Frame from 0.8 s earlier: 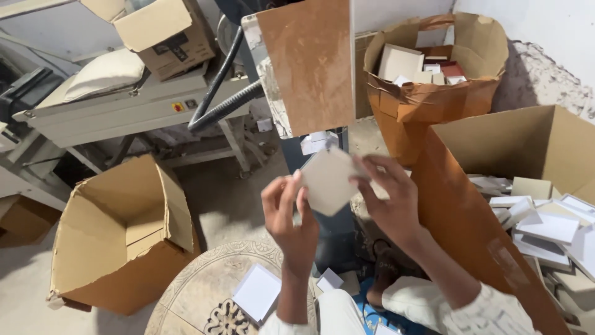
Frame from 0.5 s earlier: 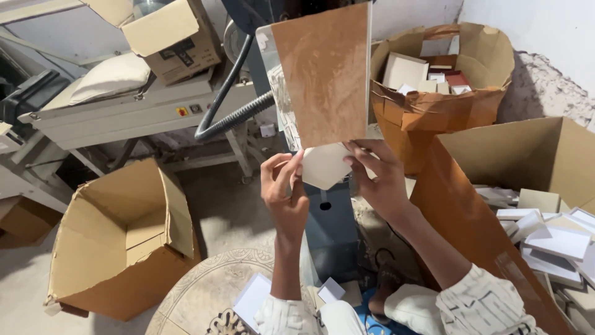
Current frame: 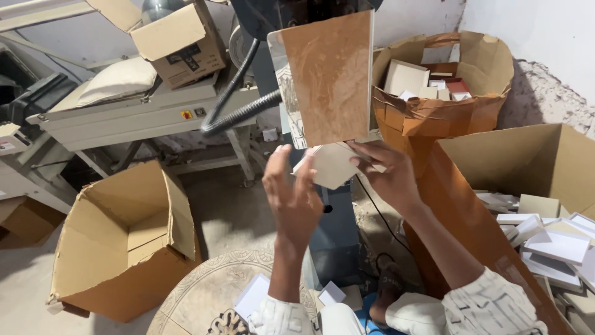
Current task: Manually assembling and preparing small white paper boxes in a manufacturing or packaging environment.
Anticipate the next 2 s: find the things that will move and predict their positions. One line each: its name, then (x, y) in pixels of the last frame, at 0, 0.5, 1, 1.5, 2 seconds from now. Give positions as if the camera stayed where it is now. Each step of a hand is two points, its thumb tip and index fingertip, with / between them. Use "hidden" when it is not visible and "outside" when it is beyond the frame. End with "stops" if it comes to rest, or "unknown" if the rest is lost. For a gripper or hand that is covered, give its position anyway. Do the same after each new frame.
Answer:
left hand: (302, 169)/(309, 149) (296, 178)/(300, 157) (313, 180)/(324, 166) (297, 174)/(299, 156) (295, 175)/(296, 159)

